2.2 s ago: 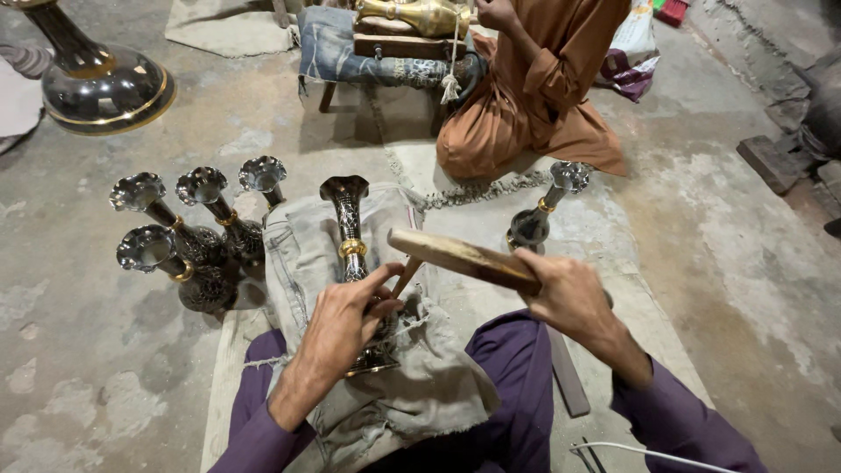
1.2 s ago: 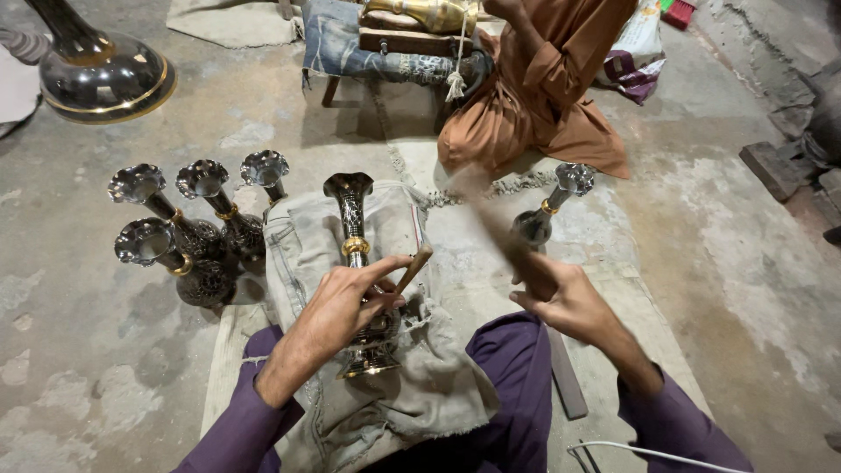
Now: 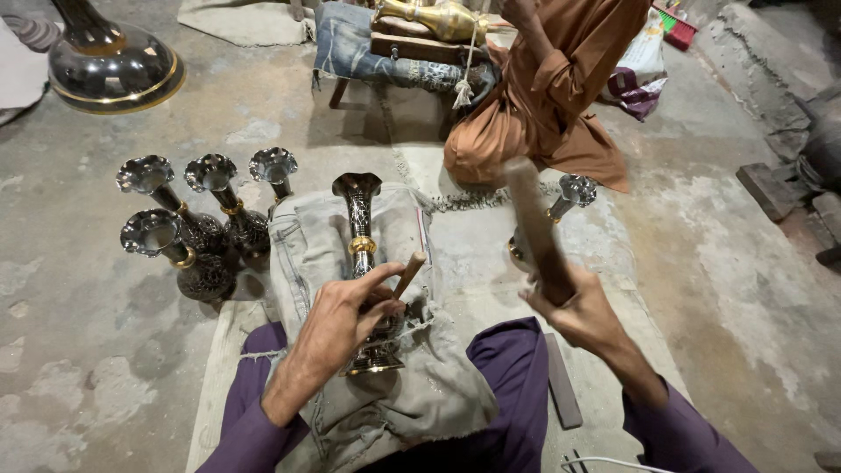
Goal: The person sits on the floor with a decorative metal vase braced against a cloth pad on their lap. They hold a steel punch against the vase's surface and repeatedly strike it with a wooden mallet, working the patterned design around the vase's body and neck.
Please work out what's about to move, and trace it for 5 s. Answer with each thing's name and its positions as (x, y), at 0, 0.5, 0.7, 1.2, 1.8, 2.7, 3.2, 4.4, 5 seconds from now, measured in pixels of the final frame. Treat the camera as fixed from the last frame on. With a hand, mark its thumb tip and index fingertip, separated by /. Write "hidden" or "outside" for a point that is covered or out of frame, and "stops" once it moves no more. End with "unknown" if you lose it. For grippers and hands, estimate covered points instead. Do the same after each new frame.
flat wooden mallet: (541, 239) (514, 245) (512, 267) (504, 258) (521, 245) (513, 231) (505, 245) (508, 253) (482, 227)
slim steel punch: (406, 279) (409, 274) (409, 277) (401, 278) (395, 278) (393, 278) (383, 279) (386, 279) (370, 280)
left hand: (394, 306)/(404, 265) (393, 302)/(408, 257) (388, 307)/(408, 258) (388, 307)/(395, 265) (388, 304)/(394, 265) (382, 305)/(394, 262) (380, 305)/(381, 267) (375, 305)/(385, 261) (374, 308)/(370, 267)
right hand: (531, 296)/(531, 270) (533, 292)/(530, 236) (535, 287)/(518, 239) (526, 275)/(510, 231) (533, 279)/(517, 224) (529, 276)/(515, 223) (522, 269)/(497, 214) (526, 270)/(501, 223) (511, 257)/(492, 199)

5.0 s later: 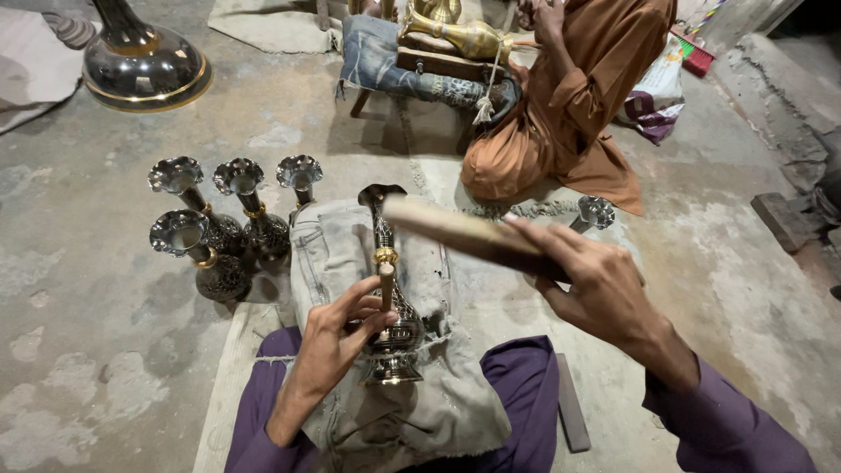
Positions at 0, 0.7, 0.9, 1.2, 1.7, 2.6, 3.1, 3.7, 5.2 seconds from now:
flat wooden mallet: (502, 244) (519, 266) (516, 283) (512, 230) (489, 224) (524, 273) (489, 234) (493, 247) (415, 331)
slim steel punch: (386, 290) (384, 285) (390, 285) (396, 290) (382, 295) (385, 286) (377, 293) (359, 299) (333, 347)
left hand: (389, 318)/(387, 277) (387, 315)/(383, 273) (384, 311)/(386, 267) (386, 316)/(395, 272) (382, 320)/(381, 279) (379, 313)/(382, 270) (376, 318)/(377, 282) (373, 323)/(362, 290) (343, 374)/(333, 329)
right hand: (528, 276)/(514, 217) (543, 288)/(502, 235) (534, 303)/(493, 257) (533, 281)/(526, 226) (522, 272)/(506, 214) (530, 276)/(494, 245) (525, 270)/(495, 210) (508, 250)/(461, 217) (425, 378)/(424, 342)

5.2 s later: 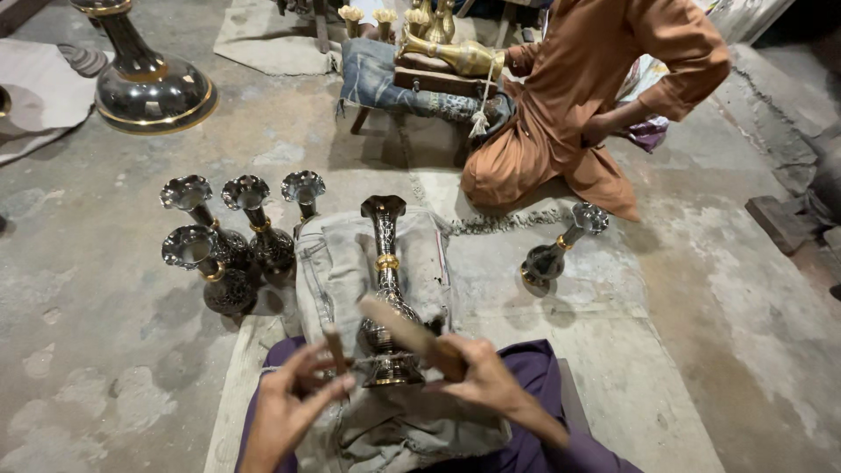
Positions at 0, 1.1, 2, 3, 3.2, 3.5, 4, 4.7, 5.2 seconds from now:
flat wooden mallet: (418, 339) (493, 337) (532, 272) (519, 305) (524, 299) (519, 283) (522, 285) (520, 272) (514, 257)
slim steel punch: (338, 356) (435, 298) (428, 301) (428, 294) (428, 299) (421, 294) (413, 299) (415, 296) (401, 298)
left hand: (348, 383)/(338, 339) (421, 323)/(440, 281) (412, 326)/(426, 288) (412, 321)/(430, 280) (410, 323)/(430, 279) (403, 321)/(416, 280) (404, 321)/(413, 285) (399, 324)/(416, 279) (398, 325)/(401, 284)
right hand: (429, 386)/(428, 349) (510, 368)/(502, 317) (547, 321)/(540, 268) (538, 335)/(526, 284) (554, 321)/(544, 272) (546, 308)/(533, 261) (552, 308)/(535, 261) (549, 304)/(535, 259) (544, 290)/(525, 243)

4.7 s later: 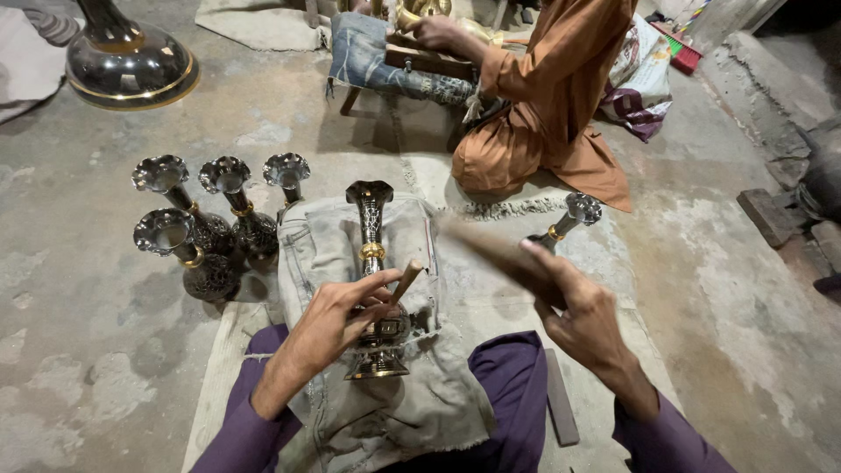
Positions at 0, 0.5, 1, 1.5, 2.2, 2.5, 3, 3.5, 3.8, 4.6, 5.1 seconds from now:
flat wooden mallet: (510, 263) (505, 247) (505, 275) (508, 265) (505, 259) (504, 264) (511, 258) (492, 250) (507, 250) (488, 238) (480, 237)
slim steel punch: (402, 285) (388, 287) (388, 277) (392, 285) (378, 288) (378, 279) (383, 291) (365, 296) (362, 284) (369, 290) (352, 297)
left hand: (385, 314)/(404, 268) (384, 314)/(388, 273) (382, 304)/(388, 260) (383, 311)/(392, 267) (379, 316)/(376, 276) (378, 308)/(376, 266) (376, 313)/(381, 272) (371, 319)/(366, 281) (370, 310)/(366, 272) (369, 315)/(368, 277) (363, 318)/(353, 284)
right hand: (538, 296)/(525, 250) (533, 281)/(516, 233) (532, 290)/(502, 253) (527, 276)/(507, 235) (511, 270)/(492, 222) (533, 280)/(498, 234) (529, 265)/(504, 221) (503, 267)/(469, 215) (523, 267)/(485, 221) (502, 251)/(455, 205) (492, 237)/(437, 207)

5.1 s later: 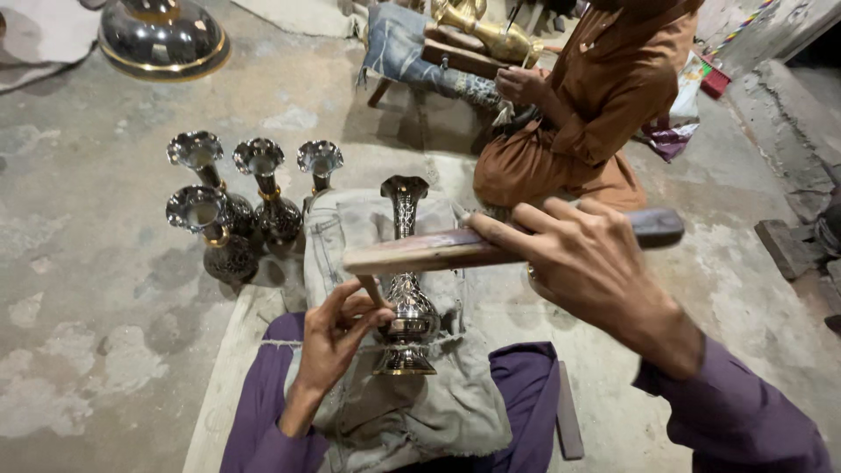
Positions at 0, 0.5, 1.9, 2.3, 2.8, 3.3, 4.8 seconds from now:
flat wooden mallet: (513, 244) (437, 292) (516, 327) (534, 266) (512, 288) (510, 289) (545, 272)
slim steel punch: (372, 292) (331, 306) (423, 271) (442, 280) (446, 286) (439, 285) (435, 281)
left hand: (380, 313)/(374, 278) (347, 335)/(329, 301) (418, 298)/(427, 258) (426, 305)/(447, 265) (430, 311)/(451, 272) (415, 310)/(438, 270) (419, 308)/(436, 268)
right hand: (524, 246)/(473, 209) (465, 327)/(461, 293) (441, 369)/(456, 360) (517, 332)/(538, 295) (536, 339)/(543, 286) (552, 339)/(542, 284) (565, 309)/(570, 259)

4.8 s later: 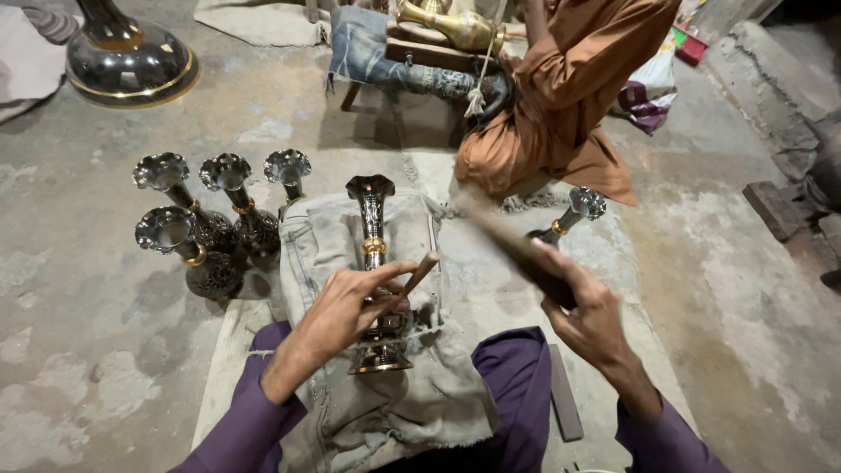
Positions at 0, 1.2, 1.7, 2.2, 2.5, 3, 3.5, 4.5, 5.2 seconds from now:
flat wooden mallet: (523, 258) (508, 294) (518, 269) (521, 259) (523, 267) (519, 261) (515, 258) (516, 202) (466, 211)
slim steel punch: (415, 277) (409, 273) (403, 284) (393, 280) (392, 269) (397, 281) (387, 286) (390, 277) (370, 283)
left hand: (401, 305)/(415, 264) (395, 302)/(411, 257) (392, 304)/(406, 263) (389, 306)/(392, 265) (388, 298)/(392, 258) (388, 307)/(398, 260) (385, 306)/(387, 265) (381, 305)/(389, 259) (375, 307)/(368, 269)
right hand: (547, 292)/(544, 242) (532, 323)/(503, 273) (547, 284)/(521, 243) (543, 274)/(515, 235) (549, 291)/(525, 241) (540, 281)/(518, 238) (529, 266)/(501, 234) (547, 253)/(535, 197) (522, 251)/(489, 184)

